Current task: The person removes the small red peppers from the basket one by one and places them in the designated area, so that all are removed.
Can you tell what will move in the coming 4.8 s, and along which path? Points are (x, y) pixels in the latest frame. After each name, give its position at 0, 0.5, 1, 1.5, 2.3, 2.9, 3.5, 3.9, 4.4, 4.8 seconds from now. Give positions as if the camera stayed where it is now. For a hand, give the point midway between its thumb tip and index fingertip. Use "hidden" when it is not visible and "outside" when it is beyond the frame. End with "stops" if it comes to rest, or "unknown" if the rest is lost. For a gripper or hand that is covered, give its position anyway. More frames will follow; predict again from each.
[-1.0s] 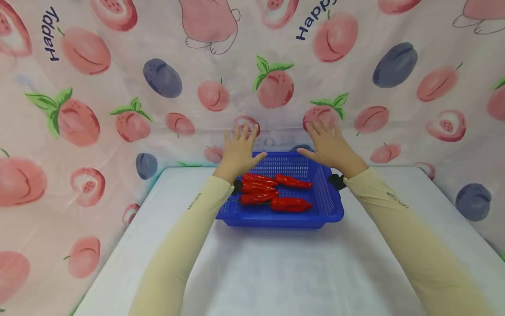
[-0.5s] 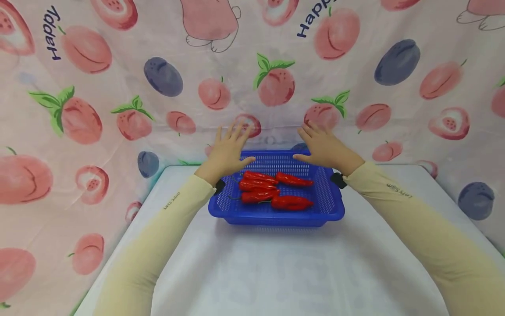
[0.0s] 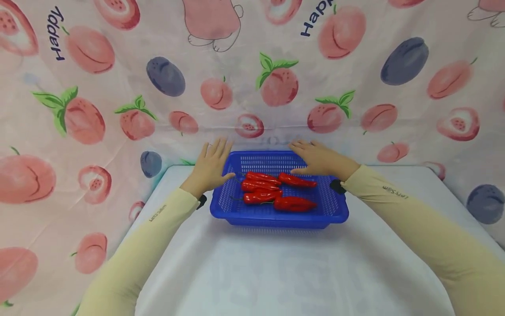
left hand: (234, 158) (227, 172) (225, 175) stops
right hand: (291, 160) (297, 160) (299, 162) (293, 175) (295, 190) (296, 196) (296, 199) (296, 201) (296, 204) (291, 208)

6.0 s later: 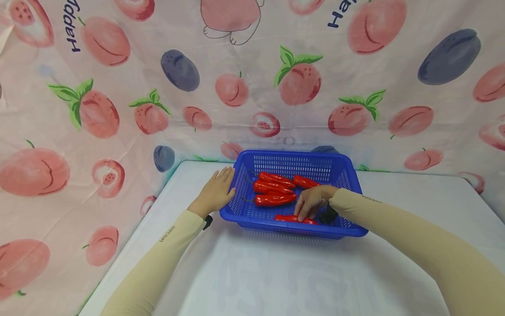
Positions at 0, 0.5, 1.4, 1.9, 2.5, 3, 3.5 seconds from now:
red pepper: (295, 219) (293, 217) (293, 181) (302, 165) (321, 153) (346, 146) (371, 138)
right hand: (297, 220) (295, 217) (295, 178) (305, 162) (324, 150) (349, 142) (378, 135)

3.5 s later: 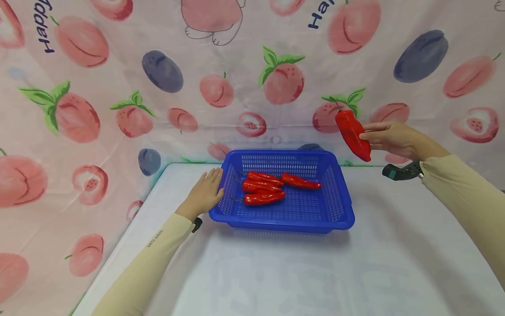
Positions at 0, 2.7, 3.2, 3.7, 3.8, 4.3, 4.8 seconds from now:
red pepper: (353, 135) (406, 182) (401, 191) (401, 194) stops
right hand: (359, 132) (412, 183) (407, 189) (409, 193) stops

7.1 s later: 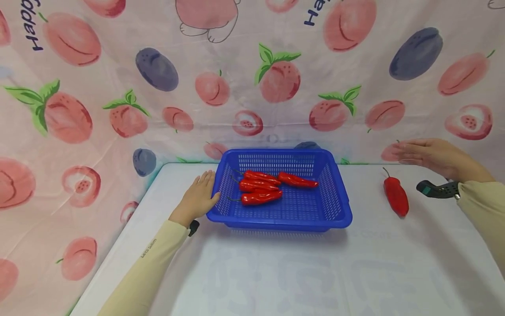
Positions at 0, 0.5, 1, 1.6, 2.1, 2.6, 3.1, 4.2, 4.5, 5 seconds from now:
right hand: (393, 145) (354, 140) (326, 140) (297, 154) (281, 161) (272, 167) (269, 174) (264, 186) (262, 190) (262, 194)

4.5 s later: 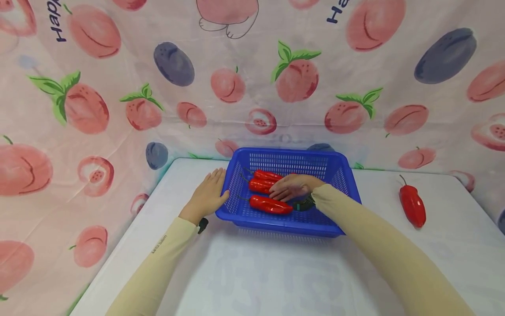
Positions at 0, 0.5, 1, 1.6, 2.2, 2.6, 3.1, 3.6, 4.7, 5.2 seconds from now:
red pepper: (270, 205) (269, 207) (268, 208) (263, 211) (263, 211) (263, 211) (263, 211) (263, 213) (267, 207) (269, 189)
right hand: (273, 191) (272, 195) (270, 198) (267, 203) (267, 208) (266, 209) (266, 209) (266, 211) (267, 202) (269, 187)

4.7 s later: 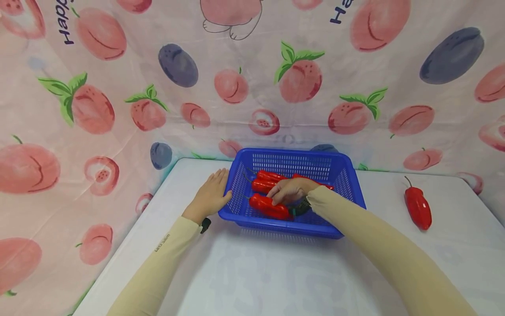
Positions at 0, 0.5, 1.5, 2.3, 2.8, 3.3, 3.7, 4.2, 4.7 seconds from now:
red pepper: (270, 207) (271, 190) (277, 165) (285, 152) (298, 147) (326, 148) (354, 144) (382, 141) (408, 146)
right hand: (270, 202) (272, 188) (282, 159) (290, 148) (303, 144) (331, 144) (358, 139) (388, 135) (415, 141)

